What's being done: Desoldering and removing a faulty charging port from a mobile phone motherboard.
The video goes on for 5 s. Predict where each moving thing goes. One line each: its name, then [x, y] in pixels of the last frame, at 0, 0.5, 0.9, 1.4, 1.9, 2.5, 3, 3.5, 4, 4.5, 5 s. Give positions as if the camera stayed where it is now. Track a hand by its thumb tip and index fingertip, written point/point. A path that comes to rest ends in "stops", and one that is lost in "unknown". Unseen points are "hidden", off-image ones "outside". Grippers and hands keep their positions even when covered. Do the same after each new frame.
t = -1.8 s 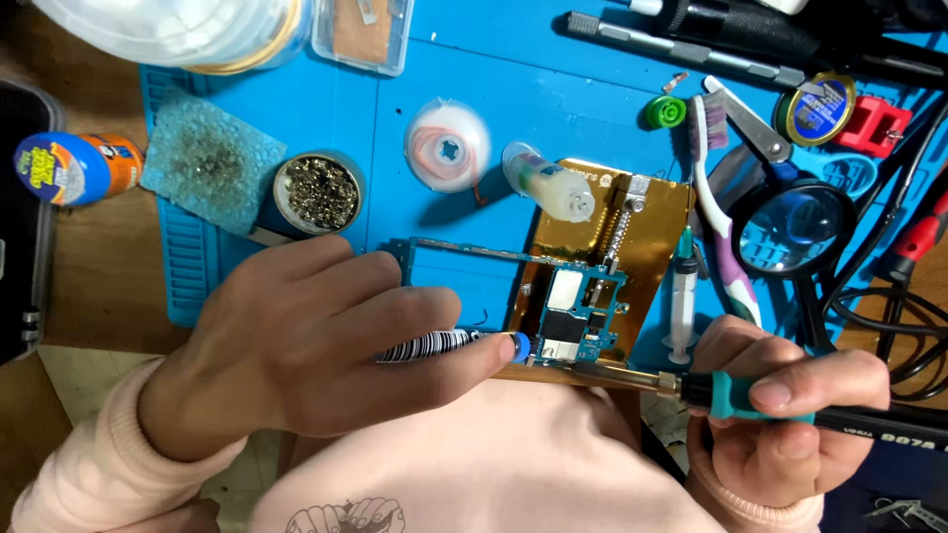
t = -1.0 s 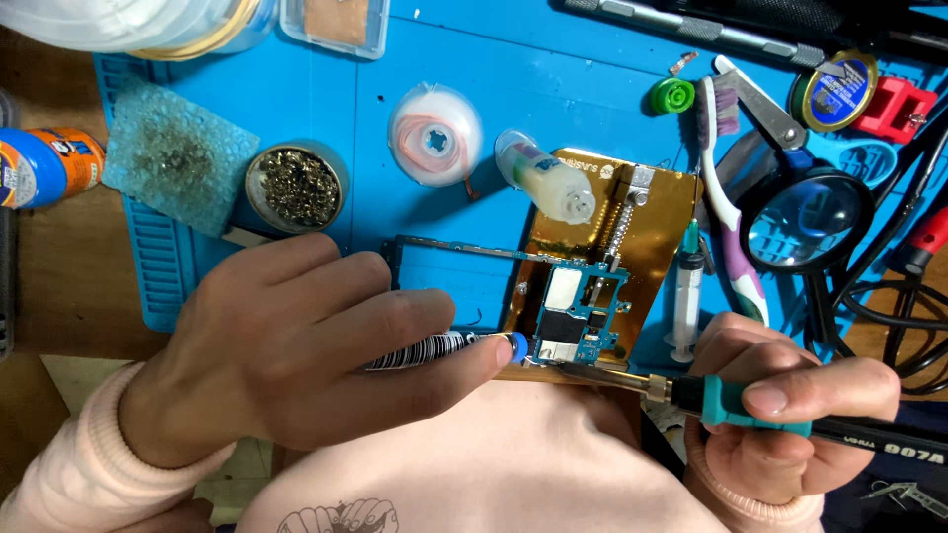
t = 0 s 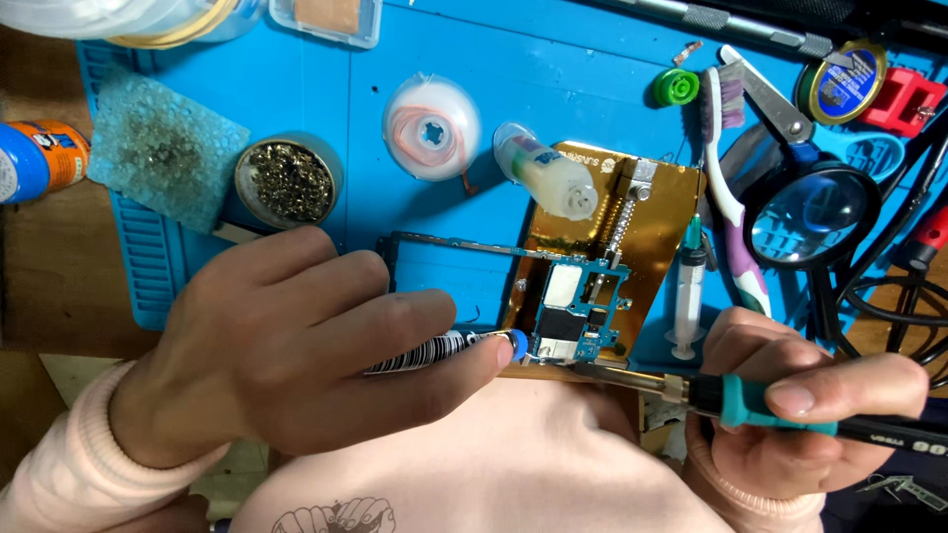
black and teal soldering iron: [782, 412] [790, 420] [766, 416] [761, 413] [761, 414] [762, 411] [764, 409] [776, 407] [764, 409] [777, 406] [765, 402]
left hand: [464, 331]/[499, 339] [480, 338]/[486, 342] [472, 335]/[486, 336] [477, 334]/[479, 336] [482, 333]/[488, 333] [476, 336]/[490, 334] [476, 336]/[496, 336] [469, 333]/[488, 335] [471, 340]/[506, 343] [477, 337]/[502, 339] [476, 331]/[502, 333]
right hand: [814, 442]/[797, 394] [829, 468]/[799, 396] [802, 451]/[781, 390] [799, 451]/[775, 392] [794, 453]/[779, 390] [797, 447]/[784, 390] [798, 444]/[781, 383] [817, 437]/[788, 384] [798, 443]/[785, 384] [819, 428]/[791, 387] [801, 421]/[785, 387]

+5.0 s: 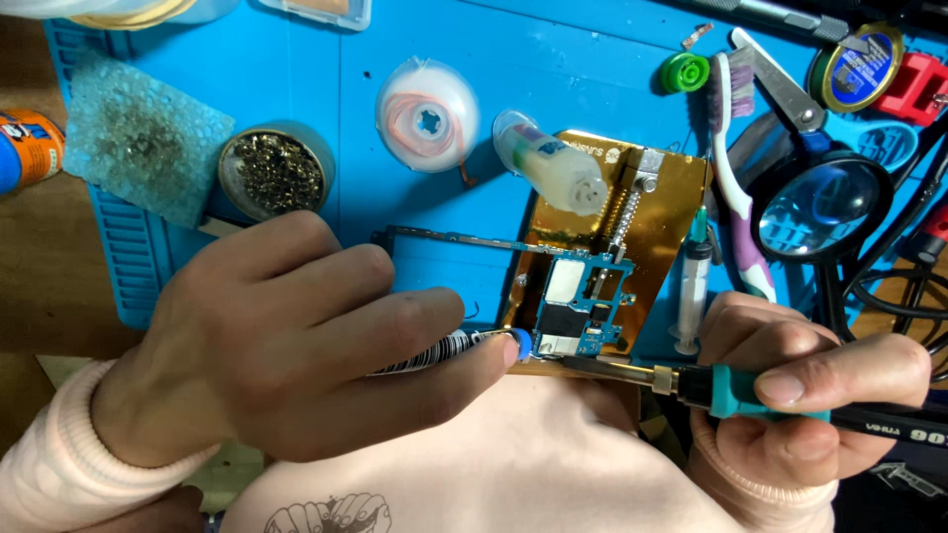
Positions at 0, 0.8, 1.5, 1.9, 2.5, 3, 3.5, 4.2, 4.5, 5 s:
black and teal soldering iron: [773, 403] [770, 403] [797, 404] [793, 430] [763, 415] [766, 411] [761, 409] [763, 402] stops
solder wire tube with blue cap: [424, 357] [457, 357] [506, 352] [499, 355] [385, 368] [340, 382] [299, 345] [290, 313] [286, 301] [284, 298]
left hand: [474, 332]/[502, 334] [479, 358]/[507, 350] [514, 405]/[515, 374] [498, 381]/[512, 373] [455, 355]/[467, 351] [413, 362]/[425, 366] [378, 362]/[364, 339] [350, 337]/[342, 309] [332, 337]/[337, 309] [319, 340]/[337, 313]
right hand: [812, 425]/[793, 387] [809, 424]/[791, 385] [847, 438]/[814, 400] [847, 483]/[807, 412] [785, 443]/[777, 392] [808, 450]/[789, 386] [797, 448]/[781, 382] [809, 440]/[778, 380] [805, 444]/[773, 379] [804, 435]/[773, 371]

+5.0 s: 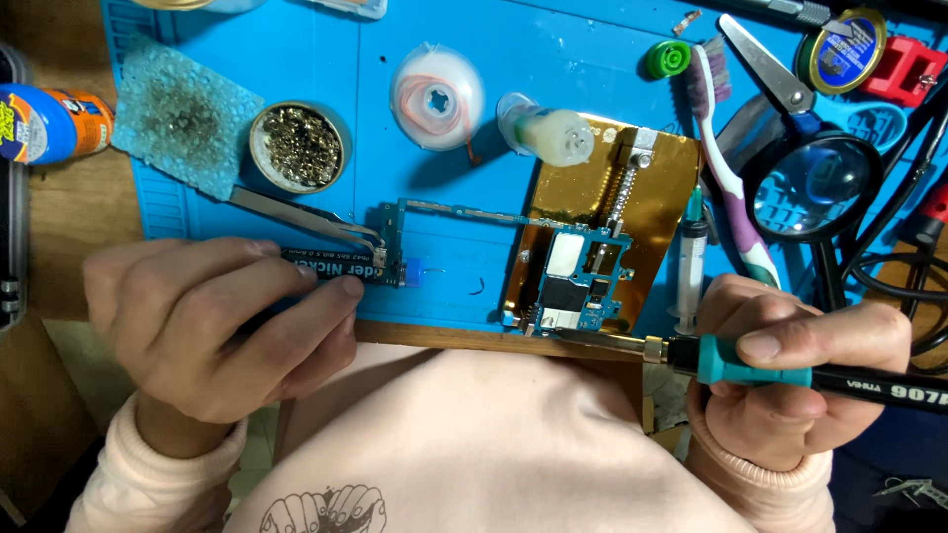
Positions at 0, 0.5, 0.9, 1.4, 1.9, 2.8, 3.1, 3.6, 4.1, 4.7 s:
black and teal soldering iron: [755, 369] [758, 367] [758, 369] [759, 350] [760, 346] [754, 341] [755, 327] [761, 385] [765, 486] [679, 481]
left hand: [341, 305]/[358, 283] [347, 307]/[357, 278] [335, 302]/[355, 278] [329, 297]/[355, 276] [336, 297]/[357, 277] [338, 304]/[355, 275] [336, 298]/[354, 274] [329, 289]/[357, 274] [330, 301]/[351, 277] [345, 301]/[354, 270]
right hand: [799, 394]/[773, 344] [805, 395]/[776, 342] [793, 388]/[773, 341] [803, 383]/[755, 327] [801, 377]/[760, 326] [796, 365]/[754, 317] [795, 345]/[754, 297] [791, 416]/[785, 354] [764, 463]/[716, 439] [652, 487]/[700, 462]

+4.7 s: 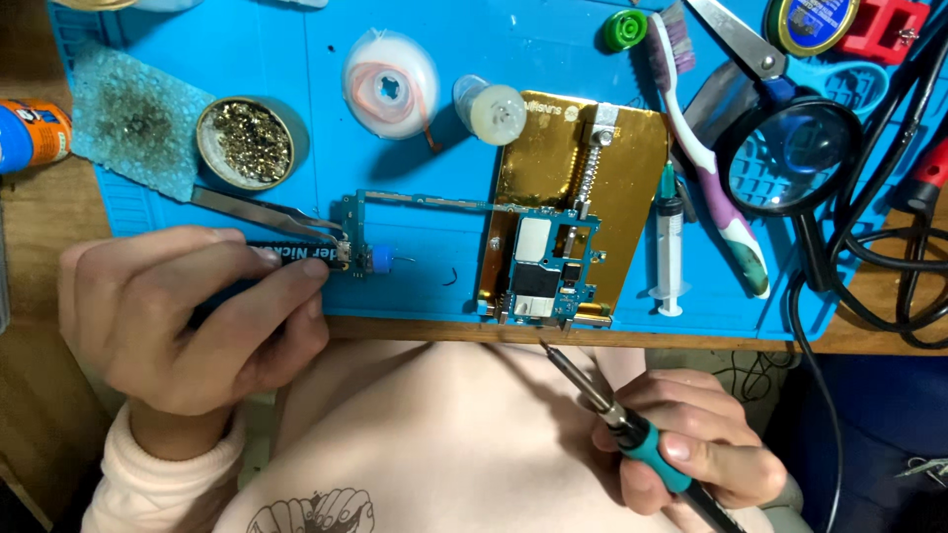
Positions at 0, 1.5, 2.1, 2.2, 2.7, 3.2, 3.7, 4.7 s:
black and teal soldering iron: [662, 462] [642, 458] [643, 459] [644, 458] [822, 368] [742, 324] [740, 326] [731, 302]
left hand: [315, 293]/[324, 262] [315, 284]/[325, 266] [318, 286]/[325, 265] [308, 284]/[324, 263] [320, 275]/[325, 259] [337, 329]/[329, 277] [337, 326]/[328, 279] [336, 312]/[331, 271]
right hand: [636, 470]/[682, 442] [621, 450]/[673, 445] [622, 451]/[671, 446] [621, 450]/[673, 440] [891, 412]/[827, 365] [763, 345]/[746, 317] [763, 338]/[744, 319] [750, 307]/[746, 302]

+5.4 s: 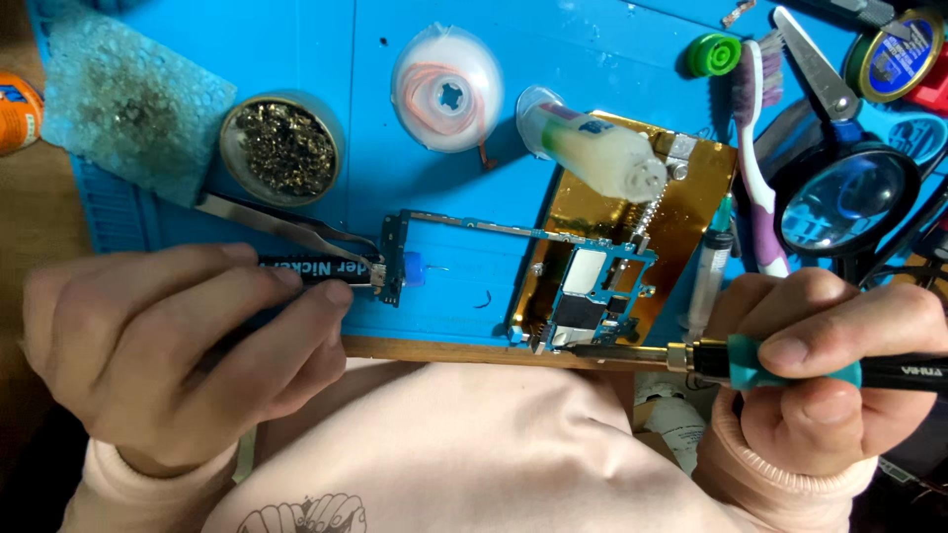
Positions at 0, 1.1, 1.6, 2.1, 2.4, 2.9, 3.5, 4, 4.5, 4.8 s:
black and teal soldering iron: [794, 367] [790, 371] [789, 372] [787, 388] [791, 369] [790, 383] [787, 407] [784, 399] [786, 397] [787, 391]
left hand: [350, 345]/[352, 292] [340, 310]/[344, 281] [332, 307]/[345, 284] [336, 311]/[343, 283] [336, 312]/[344, 282] [327, 308]/[341, 282] [333, 309]/[343, 285] [324, 304]/[344, 281] [337, 313]/[343, 279] [329, 307]/[343, 282]
right hand: [836, 386]/[798, 359] [824, 394]/[786, 351] [830, 389]/[783, 353] [814, 412]/[797, 373] [825, 396]/[786, 352] [810, 408]/[797, 364] [802, 427]/[808, 382] [809, 425]/[798, 372] [809, 420]/[794, 365] [811, 415]/[792, 358]

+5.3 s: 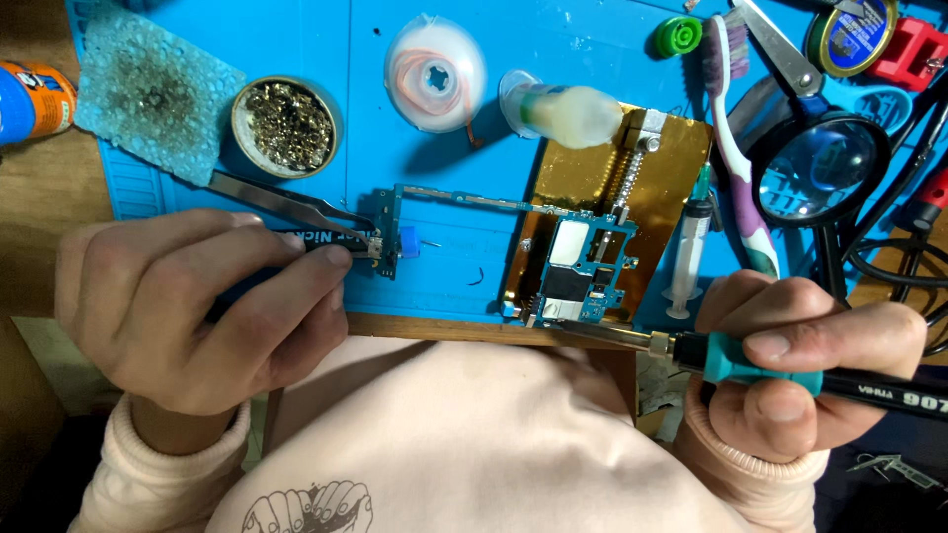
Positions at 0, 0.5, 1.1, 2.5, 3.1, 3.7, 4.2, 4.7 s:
black and teal soldering iron: [764, 369] [782, 361] [760, 361] [812, 399] [808, 393] [799, 461] [717, 500] [716, 491]
solder wire tube with blue cap: [302, 240] [304, 239] [299, 243] [309, 248] [316, 249] [321, 246] [329, 244] [330, 238]
right hand: [778, 389]/[786, 350] [808, 379]/[793, 337] [782, 379]/[779, 335] [782, 407]/[770, 363] [783, 400]/[772, 357] [759, 456]/[780, 420] [675, 511]/[733, 470] [681, 499]/[730, 460]

